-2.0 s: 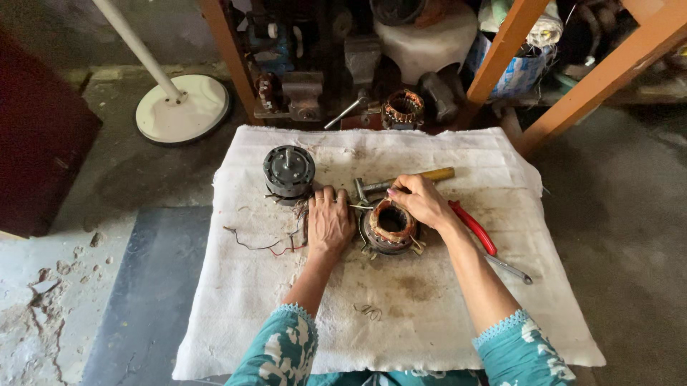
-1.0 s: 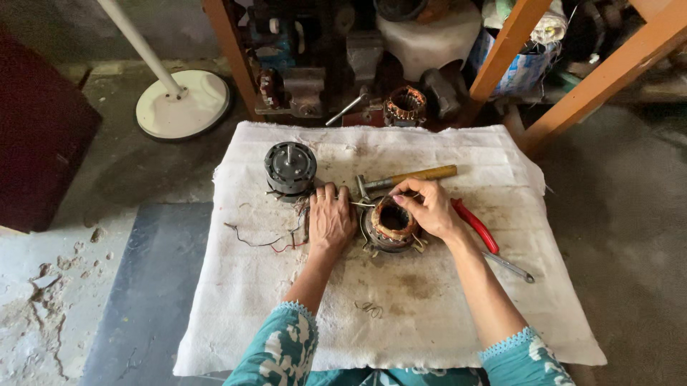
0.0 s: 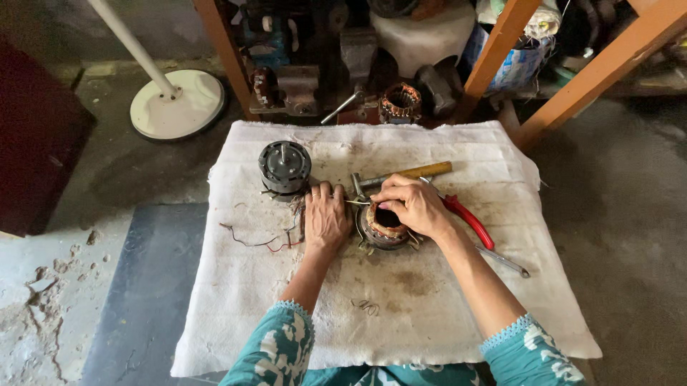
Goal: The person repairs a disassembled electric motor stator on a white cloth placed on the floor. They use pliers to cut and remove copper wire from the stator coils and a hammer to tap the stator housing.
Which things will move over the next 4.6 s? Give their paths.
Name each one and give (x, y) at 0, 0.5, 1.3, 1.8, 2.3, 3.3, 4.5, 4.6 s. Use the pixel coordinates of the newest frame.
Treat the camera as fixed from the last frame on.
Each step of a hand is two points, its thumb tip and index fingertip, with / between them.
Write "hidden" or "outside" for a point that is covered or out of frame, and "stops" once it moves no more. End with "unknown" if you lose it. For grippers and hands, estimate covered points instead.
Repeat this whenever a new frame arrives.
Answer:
left hand: (344, 205)/(338, 194) (346, 204)/(338, 194) (347, 204)/(338, 195) (345, 202)/(337, 193) (344, 205)/(339, 193) (344, 200)/(337, 193) (362, 231)/(366, 241) (361, 231)/(366, 241)
right hand: (381, 208)/(375, 199) (383, 207)/(381, 192) (378, 202)/(381, 193) (379, 205)/(373, 189) (374, 203)/(372, 194) (424, 181)/(427, 179) (421, 199)/(403, 185) (421, 200)/(405, 188)

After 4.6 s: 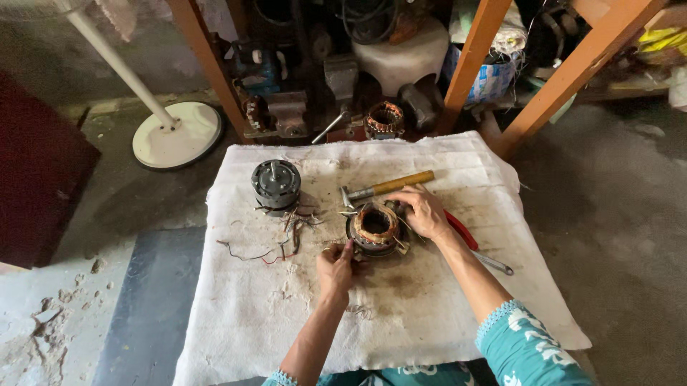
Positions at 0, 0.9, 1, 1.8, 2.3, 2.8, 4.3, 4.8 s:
copper-wound stator in metal housing with mounting tabs: (375, 228) (369, 225) (369, 224) (370, 222) (371, 221) (371, 223) (366, 217) (363, 214)
left hand: (349, 240)/(355, 249) (335, 216)/(331, 218) (335, 213)/(327, 217) (341, 206)/(337, 209) (346, 190)/(337, 192) (349, 195)/(336, 186) (345, 190)/(342, 193) (343, 188)/(340, 191)
right hand: (405, 207)/(389, 197) (411, 205)/(403, 203) (411, 205)/(402, 203) (408, 204)/(401, 199) (409, 202)/(402, 195) (409, 204)/(403, 199) (405, 200)/(403, 196) (378, 205)/(382, 195)

